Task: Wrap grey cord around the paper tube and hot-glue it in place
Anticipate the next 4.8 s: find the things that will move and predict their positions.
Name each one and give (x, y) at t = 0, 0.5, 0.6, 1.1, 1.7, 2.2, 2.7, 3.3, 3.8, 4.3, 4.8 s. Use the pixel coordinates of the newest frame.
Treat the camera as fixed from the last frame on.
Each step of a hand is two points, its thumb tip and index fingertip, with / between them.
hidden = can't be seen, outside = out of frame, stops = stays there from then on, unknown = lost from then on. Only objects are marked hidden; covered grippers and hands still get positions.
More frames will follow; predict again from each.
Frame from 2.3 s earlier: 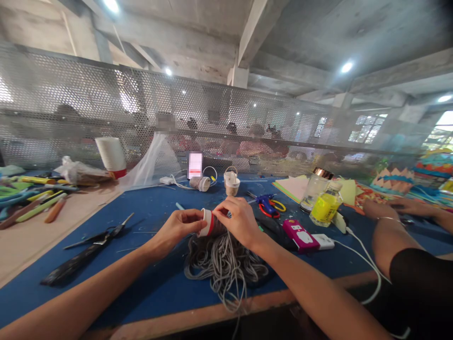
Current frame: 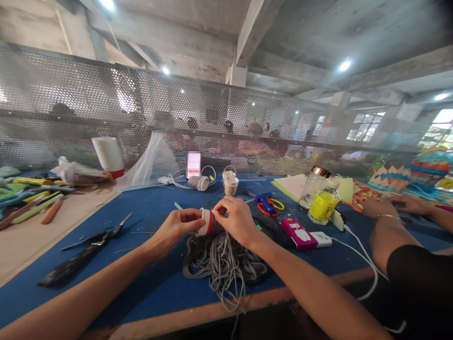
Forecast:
cord-wrapped paper tube with red band: (210, 223) (210, 223) (210, 223) (211, 217) (210, 213) (207, 212) (204, 210) (202, 207) (201, 205) (199, 202) (197, 201)
blue hot glue gun: (265, 203) (265, 203) (265, 203) (265, 203) (265, 203) (264, 203) (263, 202) (277, 182) (229, 189) (224, 209) (221, 212)
left hand: (206, 222)/(210, 220) (206, 221)/(211, 219) (206, 221)/(211, 218) (204, 218)/(210, 214) (202, 214)/(206, 213) (197, 210)/(199, 211) (193, 208)/(197, 208) (191, 206)/(194, 206) (192, 205)/(193, 206) (189, 202)/(192, 203) (187, 201)/(189, 202)
right hand: (217, 211)/(217, 213) (217, 211)/(217, 213) (216, 211)/(217, 213) (219, 203)/(215, 203) (219, 203)/(219, 203) (247, 195)/(252, 190) (266, 204)/(271, 201) (273, 184)/(276, 184) (223, 198)/(221, 200) (218, 218)/(224, 221) (217, 221)/(227, 222)

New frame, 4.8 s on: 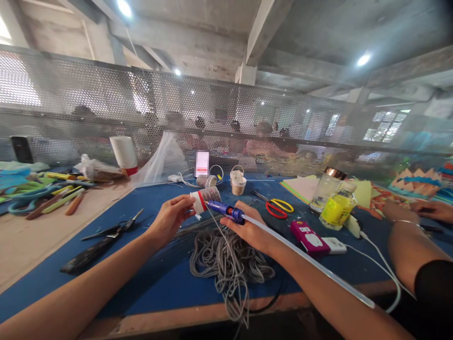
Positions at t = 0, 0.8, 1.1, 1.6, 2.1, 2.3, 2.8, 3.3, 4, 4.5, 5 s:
blue hot glue gun: (229, 212) (229, 213) (229, 212) (229, 212) (228, 212) (229, 212) (229, 212) (231, 209) (247, 189) (281, 183) (268, 200)
right hand: (224, 220)/(234, 222) (224, 220)/(236, 223) (224, 221)/(235, 223) (224, 221)/(236, 224) (224, 221)/(235, 223) (224, 221)/(235, 224) (224, 220)/(236, 223) (225, 218)/(232, 221) (242, 195)/(243, 195) (278, 190)/(282, 187) (275, 203)/(276, 198)

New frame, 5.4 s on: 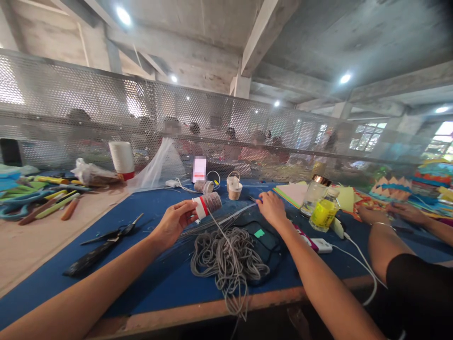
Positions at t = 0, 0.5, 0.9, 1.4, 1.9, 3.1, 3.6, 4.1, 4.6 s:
cord-wrapped paper tube with red band: (207, 204) (208, 204) (211, 209) (212, 216) (214, 217) stops
blue hot glue gun: (259, 201) (268, 208) stops
left hand: (198, 204)/(200, 204) (202, 208)/(203, 203) (206, 210)/(208, 205) (211, 216)/(214, 210) (211, 217)/(215, 212) (212, 219)/(217, 214) stops
right hand: (256, 202)/(258, 199) (215, 220)/(215, 218) (218, 216)/(217, 215) (220, 211)/(219, 210) stops

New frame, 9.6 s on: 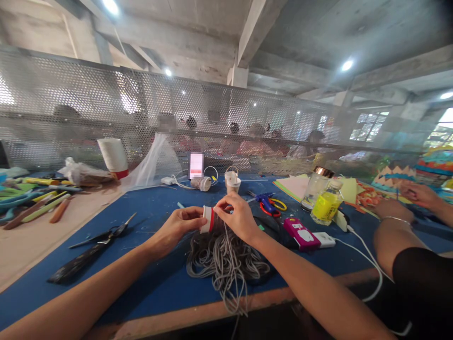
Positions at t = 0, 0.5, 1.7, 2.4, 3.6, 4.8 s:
cord-wrapped paper tube with red band: (212, 220) (212, 221) (211, 222) (212, 222) (211, 213) (205, 204)
left hand: (208, 220)/(213, 214) (208, 221)/(212, 216) (208, 222)/(214, 215) (209, 223)/(214, 216) (205, 214)/(208, 211) (197, 206)/(197, 207)
right hand: (217, 208)/(217, 209) (216, 209)/(217, 211) (216, 209)/(217, 212) (216, 209)/(218, 212) (220, 201)/(220, 203) (244, 194)/(249, 194)

